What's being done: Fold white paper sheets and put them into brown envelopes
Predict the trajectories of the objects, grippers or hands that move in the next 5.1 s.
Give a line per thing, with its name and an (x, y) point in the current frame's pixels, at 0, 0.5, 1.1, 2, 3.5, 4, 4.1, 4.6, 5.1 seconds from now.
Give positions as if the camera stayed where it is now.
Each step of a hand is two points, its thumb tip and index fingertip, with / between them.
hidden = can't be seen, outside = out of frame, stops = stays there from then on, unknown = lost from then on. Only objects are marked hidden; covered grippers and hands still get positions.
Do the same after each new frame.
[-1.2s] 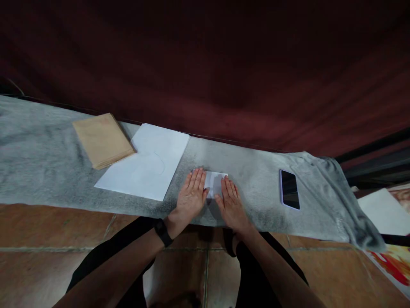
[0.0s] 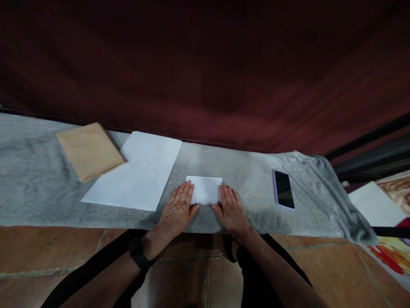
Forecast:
folded white paper: (204, 190) (204, 189) (205, 189) (203, 188) (199, 194) (203, 200) stops
brown envelope: (90, 151) (90, 151) (90, 151) (90, 151) hidden (187, 168) (185, 170) (187, 171) (191, 181)
left hand: (197, 205)/(194, 187) (189, 204)/(198, 195) (192, 182)/(190, 180) (200, 198)/(204, 183) unknown
right hand: (214, 206)/(220, 188) (212, 204)/(217, 186) (221, 185)/(220, 192) (202, 197)/(202, 182) (206, 192)/(210, 178) (204, 181)/(201, 178) (206, 182)/(204, 181) (213, 181)/(210, 180) (214, 183)/(214, 182)

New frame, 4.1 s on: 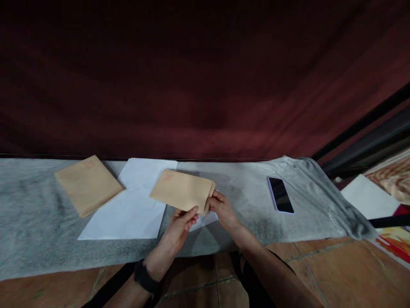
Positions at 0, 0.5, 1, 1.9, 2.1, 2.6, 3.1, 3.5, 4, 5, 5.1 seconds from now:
folded white paper: (204, 220) (204, 220) (204, 220) (204, 210) (201, 211) (216, 184) (211, 187) (211, 194) (212, 194) hidden hidden
brown envelope: (183, 191) (185, 191) (190, 201) (165, 197) (161, 200) (161, 202) (163, 201) (162, 200) (179, 200) (194, 191) (200, 180)
left hand: (199, 209)/(194, 208) (207, 220)/(205, 213) (193, 214)/(198, 189) (172, 207)/(167, 179) (167, 214)/(165, 183) (166, 218)/(166, 184) (169, 216)/(168, 183) (170, 213)/(169, 182) (184, 215)/(185, 183) (190, 207)/(188, 182) (186, 193)/(177, 181)
right hand: (205, 199)/(203, 199) (212, 197)/(208, 196) (213, 199)/(213, 198) (214, 204)/(219, 199) (211, 209)/(218, 200) (229, 183)/(230, 185) (224, 186)/(225, 190) (222, 189)/(224, 195) (211, 193)/(210, 199) (214, 194)/(214, 192) (219, 192)/(218, 188)

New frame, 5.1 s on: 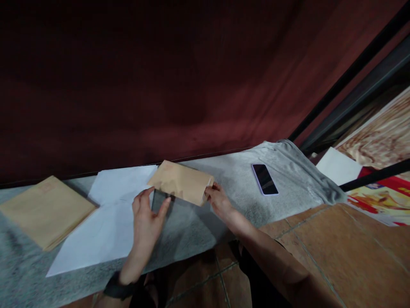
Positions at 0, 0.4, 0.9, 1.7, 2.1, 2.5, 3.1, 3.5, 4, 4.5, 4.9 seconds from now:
brown envelope: (181, 182) (183, 182) (189, 195) (190, 201) (190, 202) (190, 201) (190, 200) (190, 200) (189, 200) (189, 198) (179, 193)
left hand: (168, 199)/(156, 187) (191, 205)/(187, 200) (186, 219)/(184, 216) (197, 223)/(189, 203) (199, 237)/(198, 214) (192, 235)/(198, 218) (186, 237)/(198, 223) (182, 233)/(193, 221) (180, 226)/(180, 208) (187, 223)/(180, 218) (185, 215)/(174, 221)
right hand: (204, 190)/(203, 186) (197, 198)/(195, 193) (208, 200)/(205, 196) (189, 203)/(185, 190) (188, 189)/(188, 176) (181, 208)/(175, 196) (185, 213)/(179, 203) (191, 215)/(185, 202) (194, 228)/(187, 210) (194, 225)/(187, 208) (186, 233)/(184, 210)

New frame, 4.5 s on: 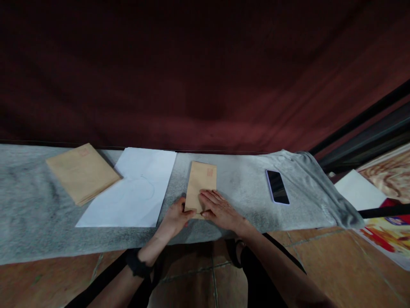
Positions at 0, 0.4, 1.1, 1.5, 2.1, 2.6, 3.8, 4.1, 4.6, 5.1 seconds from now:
brown envelope: (201, 188) (194, 181) (194, 184) (194, 185) (194, 184) (194, 185) (200, 171) (208, 176) (202, 184) (200, 186)
left hand: (197, 210)/(190, 204) (197, 202)/(185, 206) (185, 206)/(179, 204) (201, 211)/(201, 194) (206, 221)/(209, 202) (204, 221)/(205, 201) (194, 189)/(194, 180) (203, 196)/(197, 184) (197, 202)/(188, 187) (206, 215)/(204, 197)
right hand: (202, 214)/(198, 196) (195, 219)/(196, 197) (194, 225)/(197, 201) (202, 217)/(198, 201) (199, 183)/(200, 172) (197, 183)/(200, 171) (207, 194)/(205, 181) (210, 191)/(199, 187) (209, 197)/(203, 207) (202, 195)/(198, 184)

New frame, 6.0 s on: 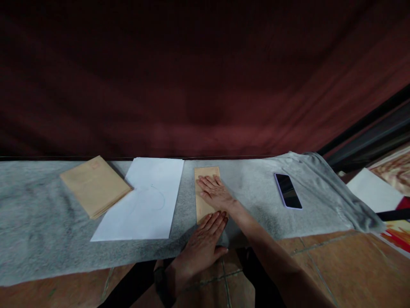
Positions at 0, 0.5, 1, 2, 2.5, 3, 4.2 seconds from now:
left hand: (225, 250)/(228, 220) (216, 262)/(225, 229) (213, 260)/(225, 231) (214, 250)/(226, 230) (209, 227)/(216, 228) (214, 205)/(214, 192) (224, 197)/(225, 186)
right hand: (201, 194)/(196, 183) (205, 217)/(196, 207) (210, 231)/(201, 215) (209, 183)/(213, 171) (208, 203)/(209, 185) (208, 235)/(206, 211) (219, 242)/(209, 240)

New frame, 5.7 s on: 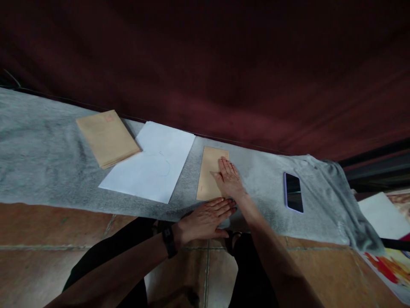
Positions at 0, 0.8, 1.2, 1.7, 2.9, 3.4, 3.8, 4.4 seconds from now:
left hand: (230, 238)/(237, 211) (221, 235)/(229, 219) (211, 209)/(219, 208) (215, 199)/(220, 189) (216, 192)/(214, 203) (222, 217)/(227, 203) (221, 228)/(228, 205) (219, 233)/(225, 210)
right hand: (216, 175)/(219, 160) (209, 201)/(205, 183) (216, 203)/(205, 191) unknown

